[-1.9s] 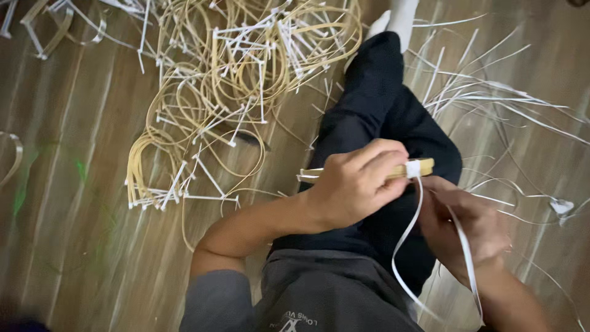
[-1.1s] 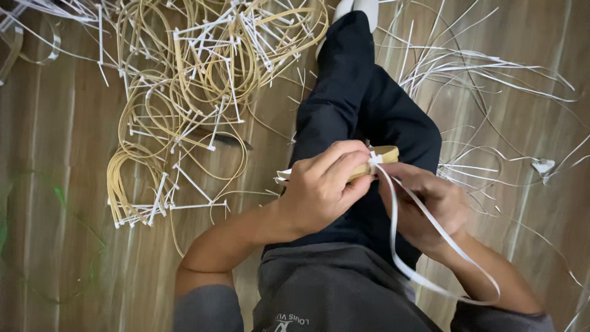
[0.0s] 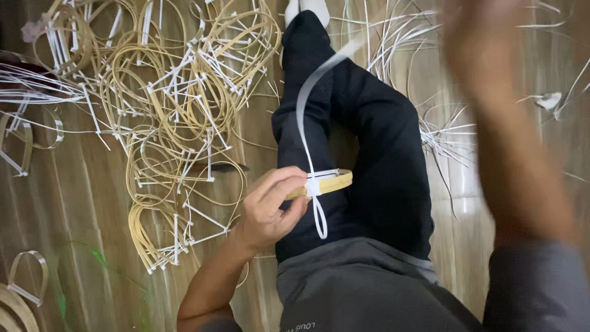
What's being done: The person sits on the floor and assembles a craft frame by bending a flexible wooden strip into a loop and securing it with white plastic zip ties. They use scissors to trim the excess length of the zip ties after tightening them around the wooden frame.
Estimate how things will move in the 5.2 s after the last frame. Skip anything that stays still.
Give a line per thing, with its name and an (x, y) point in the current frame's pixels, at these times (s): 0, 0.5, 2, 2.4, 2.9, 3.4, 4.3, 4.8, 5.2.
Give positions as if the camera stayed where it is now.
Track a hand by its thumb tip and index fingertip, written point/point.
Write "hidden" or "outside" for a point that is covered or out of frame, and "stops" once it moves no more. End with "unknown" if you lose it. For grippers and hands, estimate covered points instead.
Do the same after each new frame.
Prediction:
bent wooden loop frame: (309, 185) (315, 183) (315, 174) (314, 174) (311, 178) (309, 172) (284, 144) (282, 150) (279, 155)
long white plastic strip: (302, 115) (325, 130) (384, 236) (419, 231) (324, 86) (321, 119) (212, 245) (197, 256) (193, 263)
left hand: (308, 191)/(304, 178) (310, 196)/(313, 188) (322, 182)/(313, 166) (319, 183)/(309, 163) (318, 185)/(307, 159) (301, 180)/(304, 178) (156, 198)/(149, 198) (256, 162)/(259, 152) (265, 171)/(260, 173)
right hand: (392, 42)/(408, 21) (328, 94)/(324, 96) (319, 200)/(317, 195) (337, 150)/(332, 125) (324, 167)/(326, 150) (322, 204)/(336, 151) (294, 147)/(291, 129) (289, 154)/(285, 135) (285, 160)/(278, 145)

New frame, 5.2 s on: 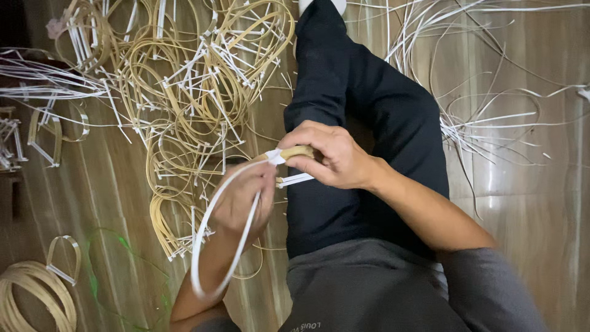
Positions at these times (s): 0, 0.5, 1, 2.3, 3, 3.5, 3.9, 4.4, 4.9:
bent wooden loop frame: (284, 157) (282, 163) (282, 167) (295, 175) (293, 176) (286, 177) (292, 183) (291, 183) (287, 186)
long white plastic strip: (196, 263) (183, 268) (195, 278) (203, 284) (212, 284) (236, 277) (274, 232) (250, 142) (228, 160)
left hand: (269, 174)/(263, 176) (269, 181)/(258, 188) (269, 184)/(260, 188) (254, 198)/(249, 203) (259, 195)/(256, 202) (254, 179)/(256, 172) (232, 114)/(236, 111) (258, 164)/(261, 158) (282, 175)/(287, 174)
right hand: (289, 162)/(283, 147) (289, 167)/(280, 152) (283, 174)/(274, 158) (276, 186)/(263, 176) (280, 189)/(263, 184) (291, 184)/(285, 179) (306, 184)/(301, 189) (312, 187)/(303, 191) (309, 192)/(302, 196)

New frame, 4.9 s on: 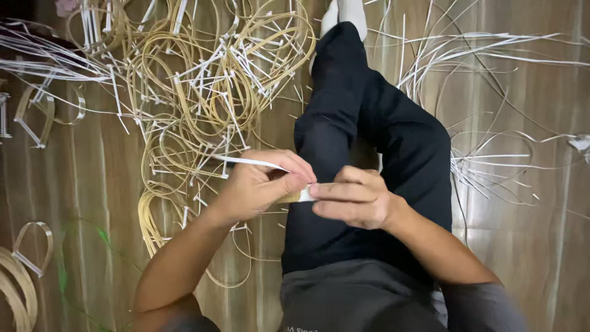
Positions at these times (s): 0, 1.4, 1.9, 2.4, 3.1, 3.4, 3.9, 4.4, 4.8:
bent wooden loop frame: (304, 194) (331, 146) (361, 159) (336, 177) (338, 173) (332, 175) (244, 189) (276, 196) (281, 214)
long white plastic strip: (249, 161) (281, 206) (290, 243) (264, 255) (269, 269) (265, 270) (260, 250) (310, 252) (319, 270)
left hand: (300, 182)/(306, 183) (314, 158)/(321, 141) (344, 176)/(353, 150) (323, 182)/(320, 182) (318, 182)/(320, 179) (321, 190)/(319, 177) (209, 130)/(223, 130) (345, 199)/(357, 182) (359, 217)/(367, 199)
right hand: (325, 202)/(318, 205) (361, 170)/(356, 152) (345, 175)/(340, 197) (327, 197)/(324, 216) (317, 198)/(315, 215) (314, 197)/(312, 210) (400, 211)/(383, 203) (352, 200)/(340, 180) (358, 216)/(347, 204)

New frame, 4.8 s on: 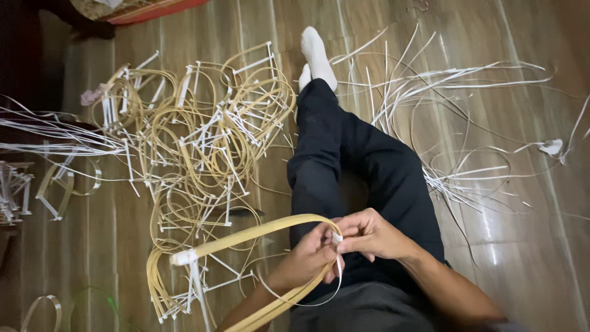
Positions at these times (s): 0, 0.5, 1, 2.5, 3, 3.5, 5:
bent wooden loop frame: (267, 254) (256, 258) (259, 257) (257, 279) (251, 275) (254, 273) (292, 322)
long white plastic strip: (309, 304) (250, 295) (227, 304) (271, 256) (327, 254) (328, 253) (285, 256)
left hand: (338, 245)/(344, 229) (314, 272)/(317, 265) (135, 288)/(148, 288) (327, 269)/(326, 260) (328, 265)/(328, 257) (328, 261)/(326, 254) (308, 270)/(305, 249)
right hand: (338, 245)/(327, 236) (341, 250)/(331, 242) (344, 246)/(333, 237) (342, 259)/(332, 249) (341, 258)/(331, 247) (340, 256)/(331, 246) (344, 261)/(331, 251)

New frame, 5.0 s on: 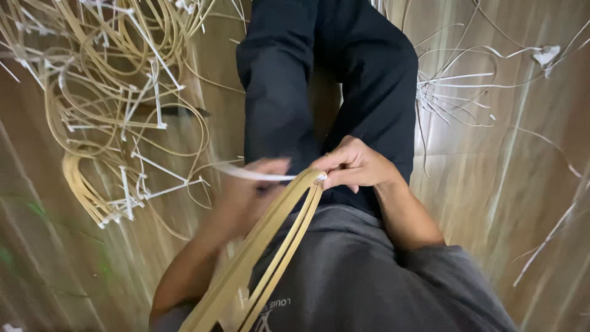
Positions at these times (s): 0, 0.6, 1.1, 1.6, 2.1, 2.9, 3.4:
bent wooden loop frame: (263, 244) (265, 240) (262, 239) (248, 237) (232, 236) (230, 238) (241, 230)
long white plastic strip: (254, 174) (229, 165) (272, 194) (215, 128) (256, 101) (251, 155) (234, 129)
left hand: (282, 191)/(279, 166) (304, 190)/(290, 176) (299, 194)/(297, 179) (246, 128)/(246, 127) (248, 128)/(252, 139) (281, 187)/(289, 186) (283, 158)/(291, 169)
right hand: (325, 181)/(311, 168) (322, 182)/(308, 171) (317, 184)/(304, 176) (301, 180)/(291, 172) (290, 184)/(278, 174) (284, 179)/(272, 159) (279, 150)/(271, 134)

